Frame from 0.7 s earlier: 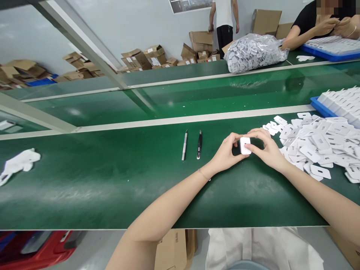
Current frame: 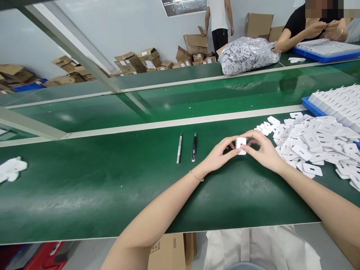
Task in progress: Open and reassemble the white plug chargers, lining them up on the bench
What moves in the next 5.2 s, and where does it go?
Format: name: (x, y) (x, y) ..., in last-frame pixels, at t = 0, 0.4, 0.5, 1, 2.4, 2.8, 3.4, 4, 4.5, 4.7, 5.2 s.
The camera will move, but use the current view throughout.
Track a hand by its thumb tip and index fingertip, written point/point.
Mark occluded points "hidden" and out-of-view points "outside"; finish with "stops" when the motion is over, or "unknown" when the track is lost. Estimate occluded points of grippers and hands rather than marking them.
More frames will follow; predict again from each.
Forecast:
white plug charger: (241, 146) (244, 151) (244, 151) (239, 147) (350, 105) hidden hidden hidden hidden hidden hidden
white slotted charger cover: (241, 146) (246, 153) (246, 153) (241, 153) (296, 107) hidden hidden hidden hidden hidden hidden
white slotted charger cover: hidden hidden hidden hidden hidden hidden hidden hidden hidden (267, 124) (290, 106)
left hand: (240, 150)/(242, 139) (243, 160)/(247, 138) (242, 159)/(243, 135) (243, 156)/(238, 137) (230, 139)/(239, 136) unknown
right hand: (242, 145)/(240, 140) (245, 156)/(241, 138) (245, 155)/(241, 137) (246, 150)/(240, 138) (310, 120)/(308, 108) unknown

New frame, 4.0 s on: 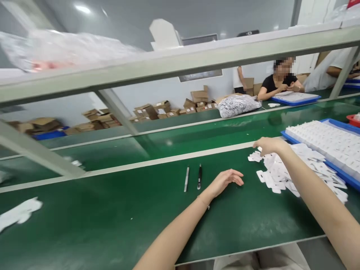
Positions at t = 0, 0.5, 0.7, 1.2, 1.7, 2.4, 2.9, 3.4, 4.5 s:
white slotted charger cover: hidden hidden (258, 152) (268, 138) (270, 137) (286, 131) (291, 129) (291, 130) (269, 136)
left hand: (233, 170)/(243, 177) (227, 166)/(242, 179) (227, 166)/(242, 179) (228, 166)/(241, 178) (228, 166)/(241, 178) (230, 166)/(242, 178) stops
right hand: (263, 158)/(253, 151) (259, 158)/(258, 159) (260, 154)/(259, 155) (272, 139)/(268, 141) (273, 137)/(268, 136) (286, 131)/(284, 130) (293, 129)/(288, 127) (294, 132)/(285, 128) (274, 137)/(273, 139)

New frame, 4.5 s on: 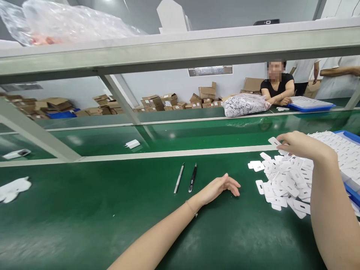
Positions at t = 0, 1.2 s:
white slotted charger cover: (275, 143) (269, 128)
right hand: (281, 145)/(280, 147) (268, 134)/(262, 136)

